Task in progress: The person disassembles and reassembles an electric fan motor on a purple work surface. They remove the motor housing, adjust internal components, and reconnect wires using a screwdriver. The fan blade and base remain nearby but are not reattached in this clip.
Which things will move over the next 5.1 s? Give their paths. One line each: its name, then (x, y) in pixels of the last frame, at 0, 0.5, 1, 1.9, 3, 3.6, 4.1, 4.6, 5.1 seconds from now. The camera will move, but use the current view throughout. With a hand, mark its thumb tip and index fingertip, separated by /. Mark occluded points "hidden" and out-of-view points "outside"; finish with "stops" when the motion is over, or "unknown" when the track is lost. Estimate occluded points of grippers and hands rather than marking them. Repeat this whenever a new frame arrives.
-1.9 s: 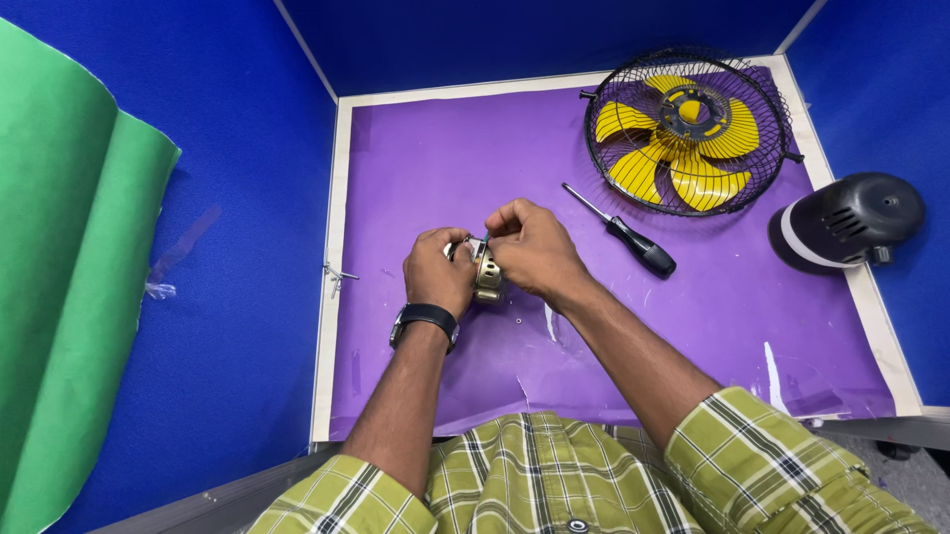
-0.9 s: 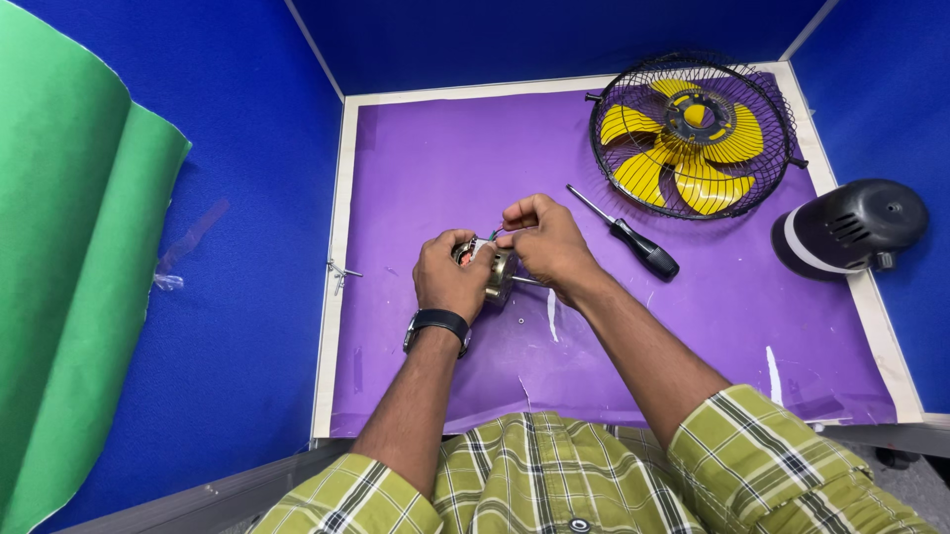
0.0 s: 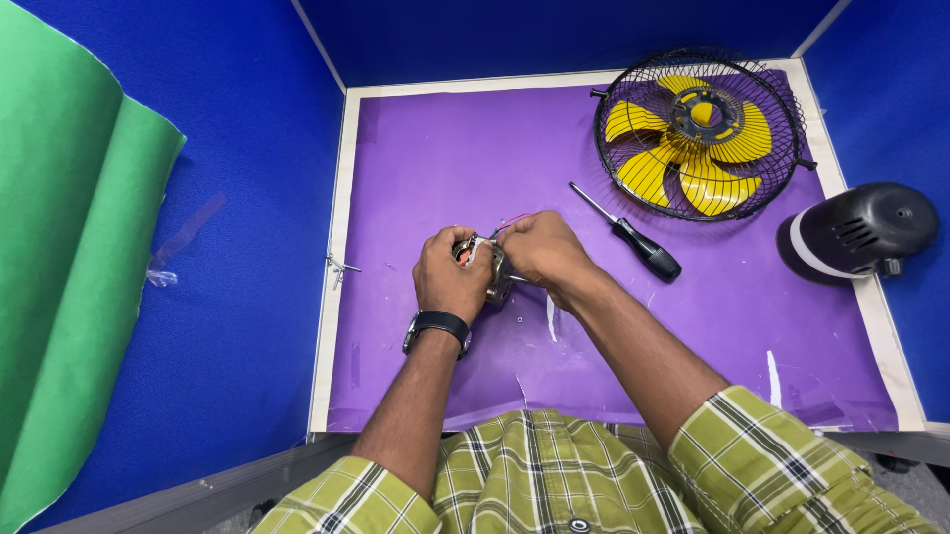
left hand: (485, 247)/(467, 237) (489, 248)/(467, 237) (462, 252)/(463, 241) (457, 269)/(468, 246) (476, 269)/(480, 244) (473, 264)/(478, 244) (470, 263)/(475, 244) (473, 257)/(475, 242) (463, 256)/(477, 243)
right hand: (509, 250)/(499, 256) (501, 254)/(488, 260) (493, 246)/(494, 249) (472, 263)/(504, 253) (489, 262)/(512, 260) stops

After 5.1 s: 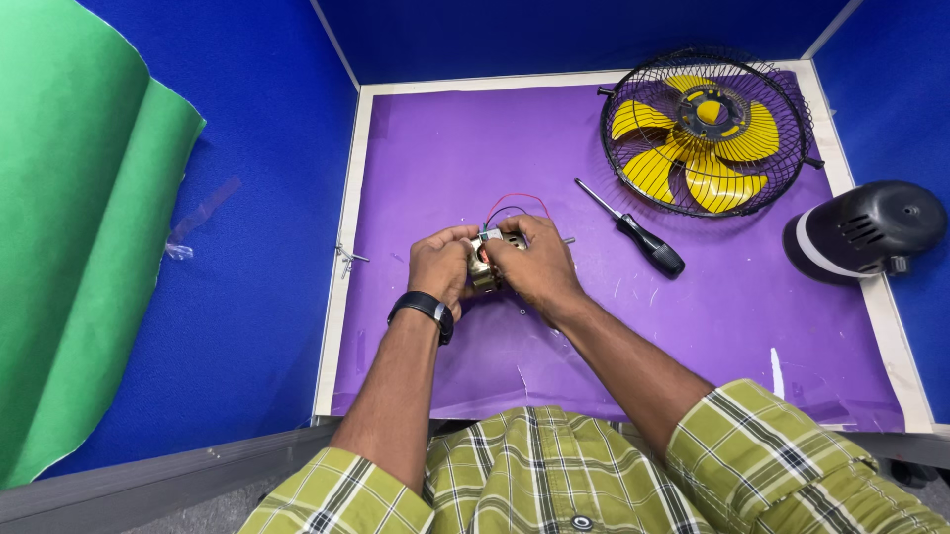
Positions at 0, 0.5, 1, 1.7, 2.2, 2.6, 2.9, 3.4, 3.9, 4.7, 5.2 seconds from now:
metal fan motor with wires: (490, 258) (500, 255) (517, 262) (517, 267) (514, 247) (518, 240) (513, 232) (505, 224) (498, 231) (515, 239) (502, 252)
left hand: (468, 244)/(482, 231) (468, 255)/(490, 237) (495, 240)/(496, 231) (507, 260)/(497, 234) (496, 238)/(491, 224) (501, 227)/(495, 215) (500, 225)/(494, 214) (498, 219)/(489, 206) (480, 225)/(474, 213) (497, 235)/(499, 214) (497, 254)/(493, 229)
right hand: (489, 244)/(501, 231) (489, 275)/(513, 225) (520, 266)/(511, 231) (529, 280)/(508, 236) (525, 261)/(534, 208) (527, 254)/(534, 212) (520, 249)/(532, 202) (519, 245)/(528, 216) (513, 244)/(521, 183) (506, 277)/(513, 206) (520, 289)/(497, 224)

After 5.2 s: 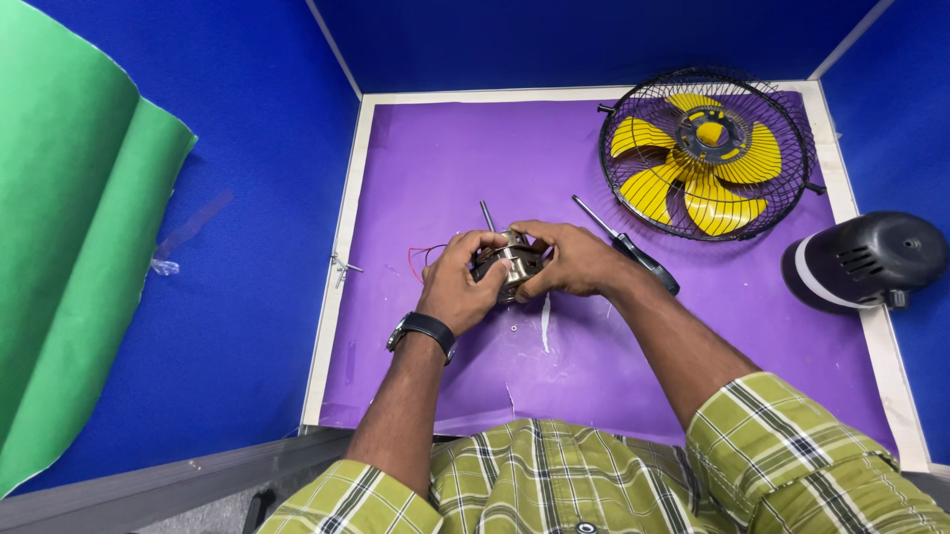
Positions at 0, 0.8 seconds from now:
metal fan motor with wires: (508, 264) (481, 270)
left hand: (503, 265)/(500, 241) (465, 259)/(460, 245)
right hand: (524, 301)/(504, 236) (495, 296)/(478, 232)

